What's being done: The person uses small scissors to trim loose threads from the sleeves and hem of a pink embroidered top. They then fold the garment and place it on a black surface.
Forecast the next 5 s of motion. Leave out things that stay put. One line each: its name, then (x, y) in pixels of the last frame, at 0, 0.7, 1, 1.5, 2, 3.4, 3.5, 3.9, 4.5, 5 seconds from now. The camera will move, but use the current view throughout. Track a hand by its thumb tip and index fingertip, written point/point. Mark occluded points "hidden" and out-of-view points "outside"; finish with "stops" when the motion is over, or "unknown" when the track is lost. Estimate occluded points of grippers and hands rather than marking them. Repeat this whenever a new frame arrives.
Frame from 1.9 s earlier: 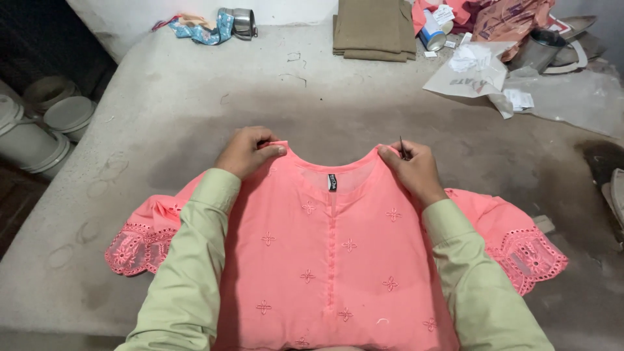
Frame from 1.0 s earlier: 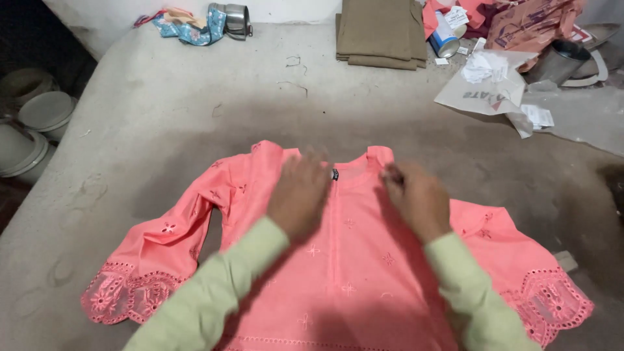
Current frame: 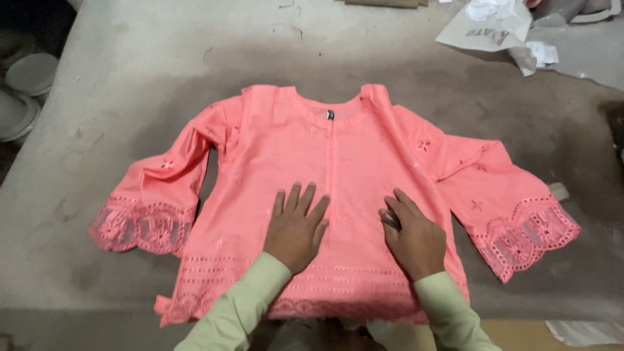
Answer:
pink embroidered top: (330, 219) (333, 225) (335, 203) (331, 144) (320, 164) (311, 168) (311, 170) (311, 169) (307, 166) (326, 165)
small thread scissors: (390, 218) (444, 206) (438, 155) (409, 73) (425, 161) (469, 316) (473, 330) (468, 318) (475, 321) (404, 336)
left hand: (327, 222)/(328, 198) (232, 223)/(207, 212) (236, 171)/(229, 164) (244, 71)/(238, 75) (242, 170)/(229, 151) (443, 298)/(442, 299) (443, 297)/(444, 296) (445, 301)/(446, 310) (445, 314)/(440, 308) (293, 316)/(292, 293)
right hand: (385, 215)/(389, 201) (431, 216)/(441, 205) (425, 160)/(434, 163) (409, 75)/(416, 79) (412, 162)/(421, 154) (484, 316)/(452, 335) (461, 320)/(466, 342) (452, 318)/(457, 325) (469, 322)/(461, 314) (388, 330)/(392, 329)

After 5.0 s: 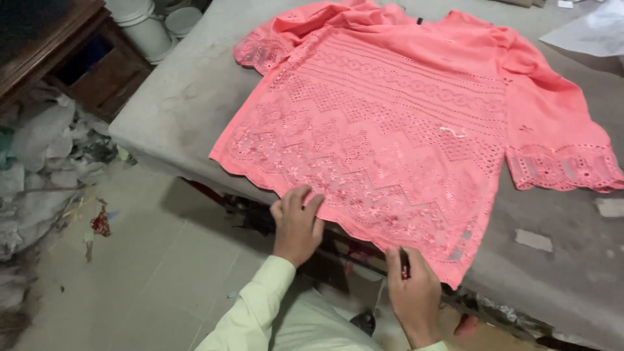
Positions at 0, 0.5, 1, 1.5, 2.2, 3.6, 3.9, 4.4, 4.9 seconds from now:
small thread scissors: (405, 264) (252, 186) (252, 161) (249, 158) (245, 154) hidden (259, 160) (241, 158) (307, 177)
left hand: (316, 219)/(322, 198) (222, 175)/(224, 156) (219, 148)/(230, 133) (237, 149)/(243, 148) (239, 153)/(245, 149) (236, 144)/(244, 144) (227, 141)/(238, 131) (212, 129)/(215, 146) (243, 150)/(223, 151)
right hand: (392, 253)/(396, 258) (248, 191)/(250, 178) (239, 153)/(237, 153) (250, 142)/(248, 149) (237, 154)/(252, 157) (253, 144)/(251, 147) (242, 157)/(252, 152) (228, 150)/(230, 153) (293, 169)/(307, 167)

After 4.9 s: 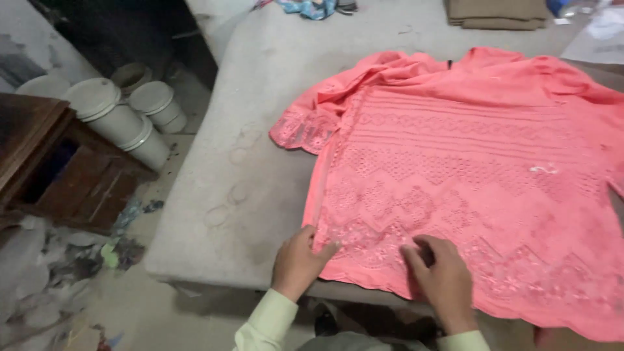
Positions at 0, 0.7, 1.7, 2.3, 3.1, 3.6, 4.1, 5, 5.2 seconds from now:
pink embroidered top: (458, 171) (464, 183) (479, 243) (475, 257) (529, 249) outside outside hidden hidden
small thread scissors: (424, 254) (588, 242) hidden (563, 195) outside hidden hidden hidden hidden
left hand: (338, 243)/(314, 250) (340, 217)/(329, 215) (366, 225)/(342, 240) (411, 178)/(410, 161) (471, 150)/(472, 154) outside outside unknown
right hand: (406, 250)/(415, 242) (572, 243)/(582, 235) (611, 258)/(608, 263) (557, 202)/(550, 189) (614, 165)/(605, 161) outside outside unknown

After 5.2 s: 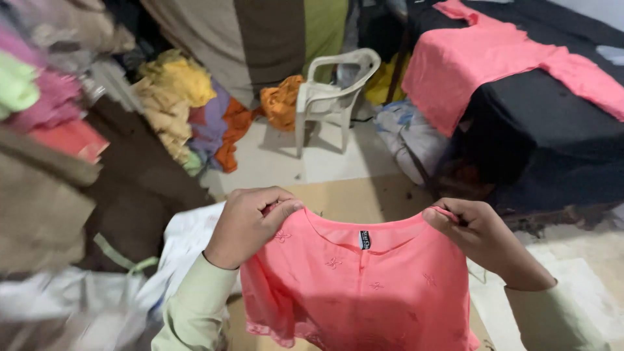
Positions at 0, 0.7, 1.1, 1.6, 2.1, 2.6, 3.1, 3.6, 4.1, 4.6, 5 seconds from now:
pink embroidered top: (359, 297) (379, 164) (394, 122) (414, 82) (483, 28) (503, 50) (490, 96) stops
small thread scissors: hidden hidden hidden hidden hidden hidden hidden (567, 69) (573, 55) (540, 51) (505, 55)
left hand: (299, 202)/(297, 213) (375, 65)/(371, 75) (398, 42)/(386, 41) outside outside outside (526, 35)/(524, 38) (530, 36)/(525, 41) (528, 37)/(528, 36) (521, 51)/(529, 43) (494, 62)/(503, 60)
right hand: (427, 211)/(464, 223) (436, 116)/(446, 118) (448, 73)/(458, 79) (477, 46)/(478, 51) outside outside (569, 53)/(570, 57) (564, 67)/(565, 72) (570, 52)/(578, 52) (541, 49)/(547, 50) (505, 54)/(517, 51)

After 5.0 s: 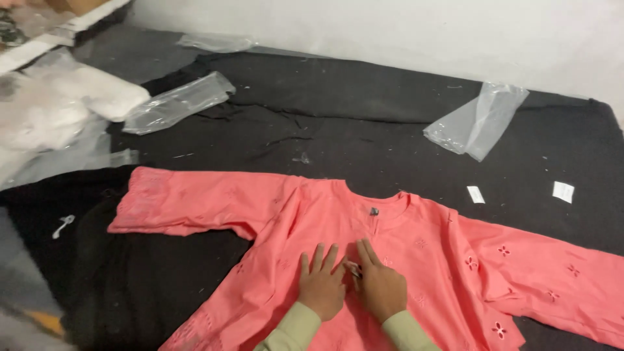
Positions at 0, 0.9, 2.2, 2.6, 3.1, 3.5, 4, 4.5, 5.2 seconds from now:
pink embroidered top: (366, 288) (370, 312) (357, 290) (360, 279) (333, 269) (279, 252) (287, 252) (314, 252) (327, 252)
small thread scissors: (354, 270) (289, 251) (303, 221) (306, 206) (310, 189) (285, 212) (284, 210) (284, 209) (268, 204)
left hand: (345, 285)/(346, 259) (203, 298)/(203, 293) (148, 189)/(156, 184) (181, 189)/(182, 189) (127, 180)/(124, 177) (132, 193)/(129, 190) (131, 176)/(132, 197) (156, 182)/(159, 183) (213, 199)/(214, 180)
right hand: (355, 271)/(360, 244) (281, 249)/(291, 239) (299, 223)/(302, 211) (316, 189)/(316, 186) (306, 189)/(306, 182) (274, 207)/(285, 203) (280, 209)/(290, 196) (280, 205)/(290, 191) (263, 200)/(274, 188)

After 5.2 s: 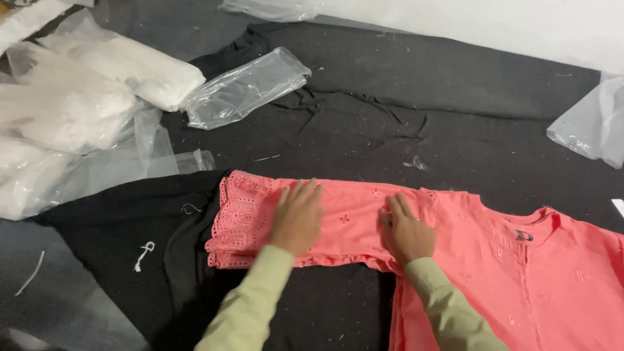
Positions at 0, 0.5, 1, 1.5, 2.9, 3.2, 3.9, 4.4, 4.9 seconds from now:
pink embroidered top: (512, 292) (512, 292) (512, 292) (512, 292) (590, 330) (587, 325) outside (600, 345) (600, 345)
small thread scissors: (388, 219) (399, 245) (455, 314) outside outside outside outside outside outside
left hand: (319, 214)/(315, 189) (302, 221)/(289, 193) (423, 306)/(431, 277) outside/(539, 344) outside (577, 244)/(568, 225) (585, 233)/(571, 238) (602, 285)/(585, 257) (622, 264)/(596, 237)
right hand: (384, 216)/(390, 199) (398, 241)/(406, 223) (455, 313)/(454, 289) outside outside outside outside outside outside

